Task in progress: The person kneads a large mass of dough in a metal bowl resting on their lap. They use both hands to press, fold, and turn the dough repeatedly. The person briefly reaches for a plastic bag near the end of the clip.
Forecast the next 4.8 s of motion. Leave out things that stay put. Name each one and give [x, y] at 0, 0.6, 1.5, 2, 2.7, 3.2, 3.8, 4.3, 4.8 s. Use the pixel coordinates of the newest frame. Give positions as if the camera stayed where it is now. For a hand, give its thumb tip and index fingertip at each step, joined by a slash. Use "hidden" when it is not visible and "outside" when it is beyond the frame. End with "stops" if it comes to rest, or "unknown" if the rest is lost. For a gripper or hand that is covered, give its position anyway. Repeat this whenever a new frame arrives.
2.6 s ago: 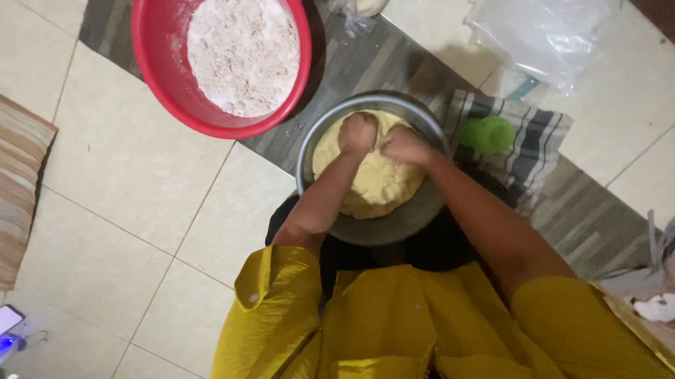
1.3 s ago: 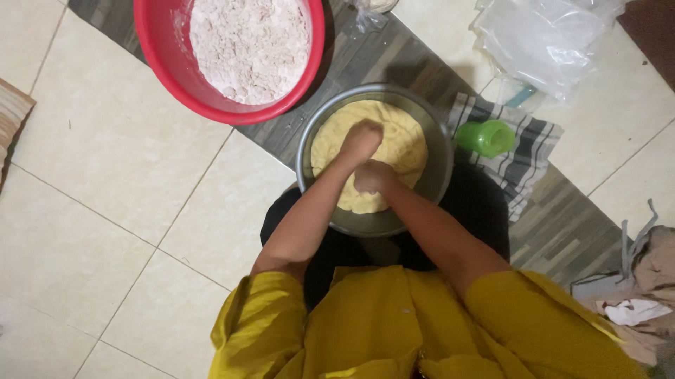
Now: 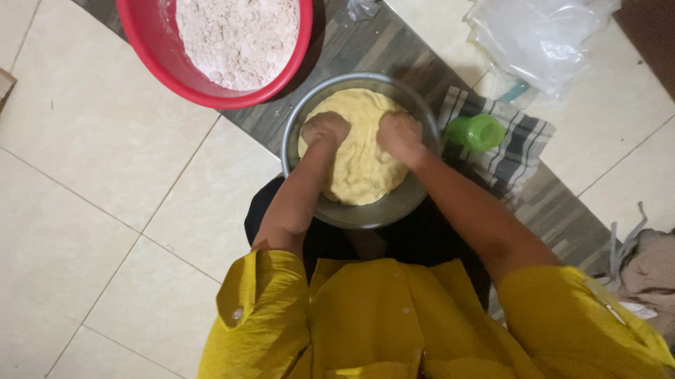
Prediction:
yellow dough: [359, 147] [363, 135] [370, 131] [367, 133] [366, 147] [359, 159] [368, 103] [376, 127] [377, 126]
left hand: [340, 121]/[335, 126] [362, 143]/[360, 153] [363, 167]/[362, 177] [349, 128]/[348, 120] [347, 130]/[363, 68] [350, 148]/[352, 125] [368, 165]/[366, 120] [378, 179]/[375, 185] [375, 143]/[376, 143]
right hand: [387, 131]/[388, 130] [378, 141]/[381, 139] [373, 177]/[373, 175] [368, 164]/[371, 163] [368, 132]/[377, 112] [385, 149]/[380, 125] [403, 154]/[395, 133] [387, 173]/[392, 172] [403, 172]/[404, 168]

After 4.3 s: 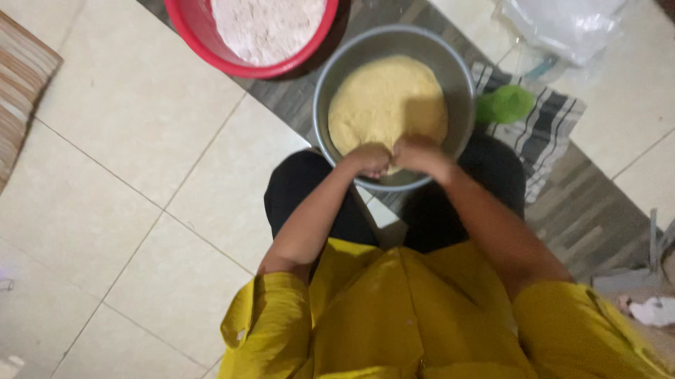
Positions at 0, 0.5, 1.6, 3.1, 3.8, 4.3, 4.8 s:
yellow dough: [387, 112] [389, 110] [390, 93] [380, 114] [373, 119] [378, 119] [380, 131]
left hand: [386, 165]/[383, 171] [386, 128]/[387, 128] [366, 113]/[371, 109] [347, 151]/[359, 149] [346, 139]/[342, 149] [349, 102]/[345, 108] [371, 99]/[367, 108]
right hand: [396, 159]/[401, 158] [413, 159]/[414, 154] [379, 184]/[394, 178] [389, 169]/[397, 173] [398, 133]/[401, 132] [397, 140]/[403, 146] [397, 110]/[399, 117]

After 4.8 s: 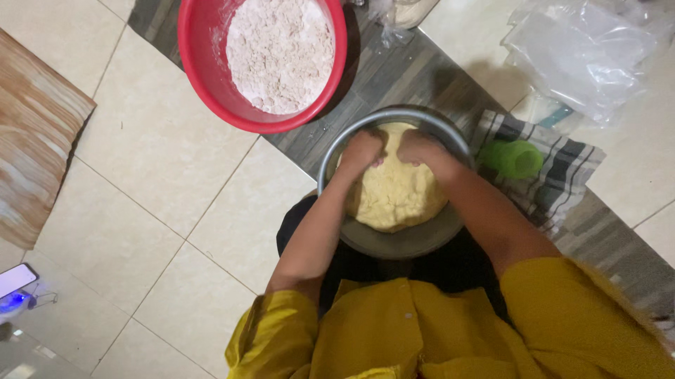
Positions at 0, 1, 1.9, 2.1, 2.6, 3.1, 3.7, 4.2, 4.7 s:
yellow dough: [392, 179] [405, 153] [395, 151] [391, 153] [390, 170] [381, 163] [387, 153] [393, 149] [386, 151]
left hand: [382, 149]/[378, 157] [392, 188]/[393, 190] [382, 148]/[382, 158] [380, 155]/[378, 158] [379, 143]/[377, 154] [386, 122]/[392, 130] [360, 149]/[355, 153] [395, 157]/[395, 169] [393, 154]/[394, 165]
right hand: [409, 158]/[411, 164] [406, 177]/[410, 181] [394, 192]/[399, 197] [391, 191]/[397, 196] [389, 152]/[393, 153] [411, 152]/[411, 151] [416, 160]/[418, 161] [415, 176]/[417, 179] [401, 156]/[408, 151]

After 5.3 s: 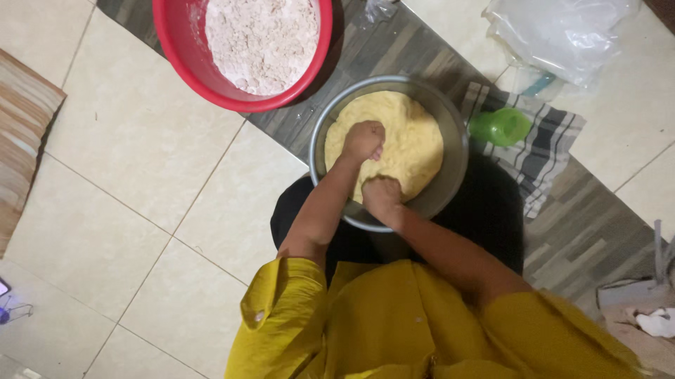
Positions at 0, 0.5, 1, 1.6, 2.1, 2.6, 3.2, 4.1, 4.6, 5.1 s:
yellow dough: [385, 145] [381, 137] [381, 150] [375, 139] [376, 146] [371, 180] [398, 151] [389, 127] [380, 155] [386, 156]
left hand: [381, 137]/[383, 146] [368, 173]/[362, 177] [391, 144]/[389, 147] [397, 103]/[399, 96] [377, 149]/[371, 126] [358, 171]/[389, 139] [367, 161]/[382, 133] [376, 182]/[376, 182] [380, 208]/[378, 214] [386, 214]/[383, 224]
right hand: [375, 195]/[374, 194] [376, 190]/[382, 188] [413, 162]/[413, 159] [408, 134]/[407, 124] [370, 118]/[389, 101] [394, 196]/[393, 167] [430, 160]/[419, 141] [372, 191]/[382, 185] [390, 212]/[395, 206] [381, 216]/[387, 216]

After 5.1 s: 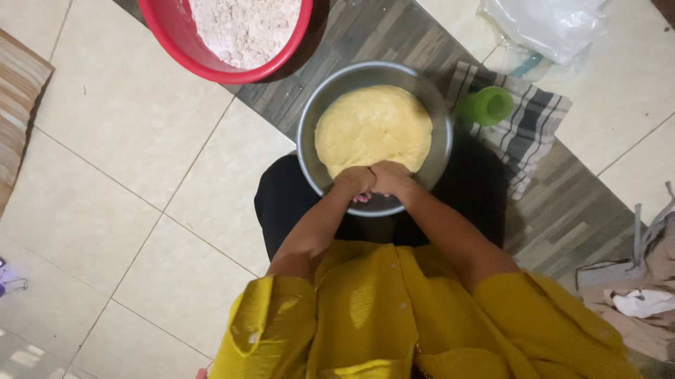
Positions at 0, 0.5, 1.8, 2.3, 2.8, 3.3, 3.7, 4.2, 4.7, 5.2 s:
yellow dough: [373, 131] [371, 140] [371, 141] [364, 135] [364, 132] [377, 142] [373, 138] [381, 142] [375, 119] [367, 119]
left hand: [375, 190]/[373, 200] [373, 184]/[372, 199] [337, 127]/[337, 133] [336, 118]/[337, 126] [358, 88]/[361, 106] [363, 134]/[364, 138] [359, 133]/[361, 143] [373, 165]/[374, 173] [371, 136]/[369, 146] [374, 117]/[372, 130]
right hand: [370, 191]/[377, 191] [399, 166]/[402, 168] [391, 124]/[396, 126] [371, 103]/[375, 102] [374, 129]/[377, 132] [377, 144]/[385, 145] [376, 171]/[385, 175] [377, 177]/[382, 180] [368, 175]/[368, 174] [354, 180]/[364, 187]

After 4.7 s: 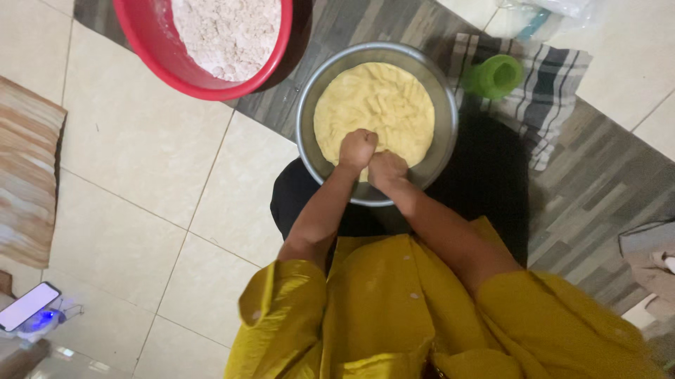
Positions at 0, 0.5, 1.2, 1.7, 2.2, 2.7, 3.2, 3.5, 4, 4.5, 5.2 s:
yellow dough: [374, 117] [366, 118] [358, 128] [371, 138] [372, 127] [374, 134] [376, 126] [375, 129] [371, 120] [378, 120] [380, 151]
left hand: [372, 135]/[371, 145] [374, 115]/[373, 129] [370, 85]/[369, 93] [367, 100]/[371, 110] [346, 127]/[345, 139] [357, 140]/[353, 152] [373, 169]/[371, 178] [377, 168]/[378, 181] [375, 135]/[372, 115] [357, 120]/[356, 86] [368, 149]/[370, 123]
right hand: [374, 174]/[374, 173] [359, 180]/[371, 185] [388, 128]/[389, 128] [383, 119]/[385, 123] [368, 147]/[373, 144] [370, 151]/[372, 150] [407, 164]/[407, 164] [406, 164]/[405, 163] [387, 107]/[392, 90] [365, 97]/[372, 66] [395, 147]/[389, 125]

